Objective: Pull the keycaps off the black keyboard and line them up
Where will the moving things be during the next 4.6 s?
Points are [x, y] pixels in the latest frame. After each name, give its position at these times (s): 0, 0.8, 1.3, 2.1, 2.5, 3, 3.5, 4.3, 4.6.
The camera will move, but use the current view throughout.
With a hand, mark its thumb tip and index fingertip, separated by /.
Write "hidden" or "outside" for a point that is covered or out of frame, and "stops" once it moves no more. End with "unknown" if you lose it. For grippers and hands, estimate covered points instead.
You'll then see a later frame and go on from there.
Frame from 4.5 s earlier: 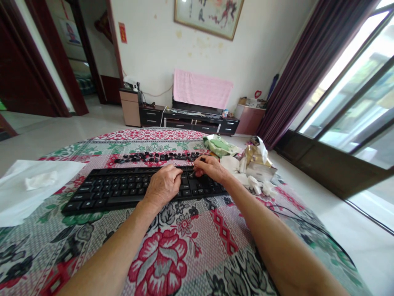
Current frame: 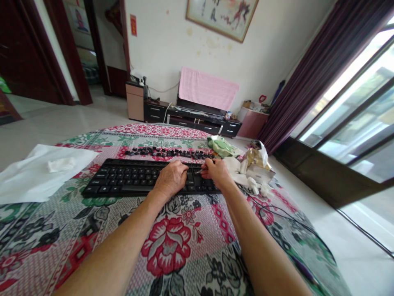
black-handled keycap puller: [212, 161] [206, 158] [202, 156] [199, 153] [200, 152] [200, 152] [204, 152] [208, 150] [203, 152]
right hand: [205, 160]/[202, 165] [196, 163]/[196, 164] [197, 154]/[197, 156] [192, 155]/[192, 158] [193, 152]/[194, 157] [194, 153]/[194, 158] [197, 153]/[198, 158] [200, 148]/[199, 151] [195, 151]/[195, 155]

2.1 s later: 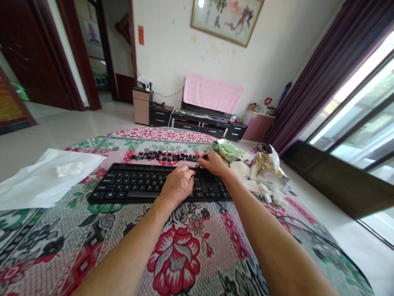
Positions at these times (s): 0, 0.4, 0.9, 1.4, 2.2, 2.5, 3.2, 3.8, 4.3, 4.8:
black-handled keycap puller: [206, 157] [207, 156] [207, 156] [211, 157] [215, 154] [210, 156] [208, 157] [208, 157] [221, 152] [211, 163]
right hand: [199, 160]/[199, 162] [200, 157]/[200, 162] [201, 157]/[201, 162] [204, 157]/[205, 162] [207, 153]/[206, 155] [202, 156]/[202, 160] [201, 157]/[201, 162] [202, 157]/[201, 161] [212, 150]/[211, 154] [202, 166]/[201, 169]

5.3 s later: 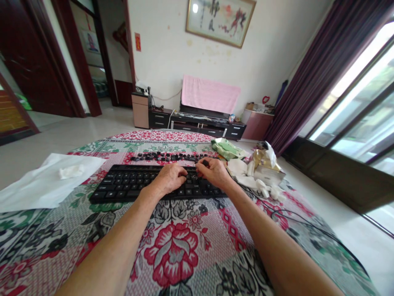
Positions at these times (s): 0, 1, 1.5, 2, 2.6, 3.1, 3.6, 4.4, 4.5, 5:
black-handled keycap puller: [206, 164] [201, 167] [207, 160] [204, 154] [199, 156] [198, 156] [197, 156] [197, 152] stops
left hand: [184, 178]/[187, 176] [185, 178]/[187, 176] [190, 184]/[188, 177] stops
right hand: [197, 165]/[197, 169] [195, 171]/[195, 175] [202, 160]/[200, 166] [197, 154]/[197, 157] [194, 158]/[194, 162] [194, 158]/[194, 162] [193, 160]/[194, 164] [192, 155]/[191, 159] stops

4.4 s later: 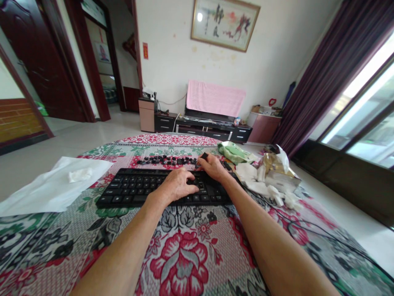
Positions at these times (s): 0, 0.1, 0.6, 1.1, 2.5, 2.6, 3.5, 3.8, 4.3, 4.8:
black-handled keycap puller: [204, 156] [203, 157] [204, 157] [207, 158] [200, 171] [196, 170] [207, 156] [198, 154] [193, 153] [196, 156]
black keycap: hidden hidden hidden hidden hidden hidden [199, 164] [194, 164] [190, 162] hidden
left hand: [197, 188]/[195, 181] [197, 188]/[194, 181] [196, 188]/[195, 181] [187, 177]/[188, 173] [182, 182]/[183, 181] stops
right hand: [199, 159]/[198, 163] [198, 160]/[198, 164] [199, 160]/[199, 163] [201, 162]/[200, 165] [195, 176]/[193, 179] [195, 176]/[193, 180] [201, 159]/[199, 162] [194, 158]/[193, 162] [191, 157]/[191, 160] [192, 160]/[191, 164]

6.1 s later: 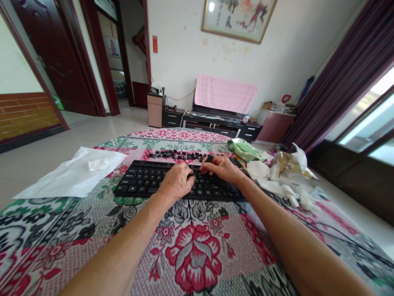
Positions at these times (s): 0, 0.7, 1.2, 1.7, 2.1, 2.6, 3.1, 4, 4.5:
black-handled keycap puller: [209, 160] [206, 162] [211, 157] [205, 149] [202, 149] [202, 148] [205, 156] [200, 161] [210, 154]
black keycap: hidden [199, 176] [203, 171] [200, 158] hidden hidden hidden hidden hidden
black keycap: hidden hidden hidden hidden hidden hidden hidden [192, 174] [201, 162]
left hand: [193, 176]/[193, 177] [193, 176]/[193, 177] [194, 176]/[193, 178] [193, 176]/[193, 177] [193, 176]/[193, 177] [193, 176]/[193, 178] [185, 171]/[192, 171] stops
right hand: [204, 164]/[202, 169] [202, 168]/[201, 172] [205, 163]/[204, 165] [201, 153]/[201, 158] [199, 153]/[198, 156] [199, 152]/[198, 155] [201, 161]/[199, 165] [196, 166]/[195, 170] [203, 156]/[201, 160]

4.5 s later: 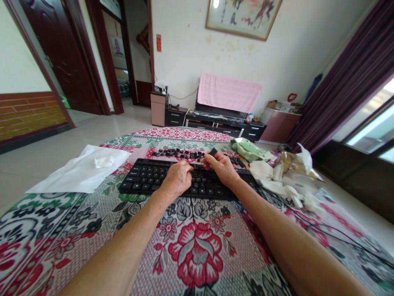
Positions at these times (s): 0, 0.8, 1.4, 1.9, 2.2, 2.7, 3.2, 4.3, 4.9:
black-handled keycap puller: [212, 153] [198, 147] [201, 156] [195, 160] [197, 159] [207, 146] [193, 147] [193, 148] [191, 154]
black keycap: [203, 161] [195, 157] hidden hidden hidden hidden hidden hidden hidden
black keycap: hidden hidden hidden hidden [190, 172] [199, 155] [188, 156] hidden hidden
left hand: [188, 171]/[194, 172] [188, 171]/[195, 171] [179, 169]/[182, 168] stops
right hand: [205, 155]/[204, 159] [195, 150]/[195, 154] [197, 161]/[195, 166] [192, 165]/[191, 169] [193, 164]/[192, 168] [201, 150]/[199, 153] [189, 151]/[189, 154] [189, 152]/[189, 156] [188, 161]/[187, 166]

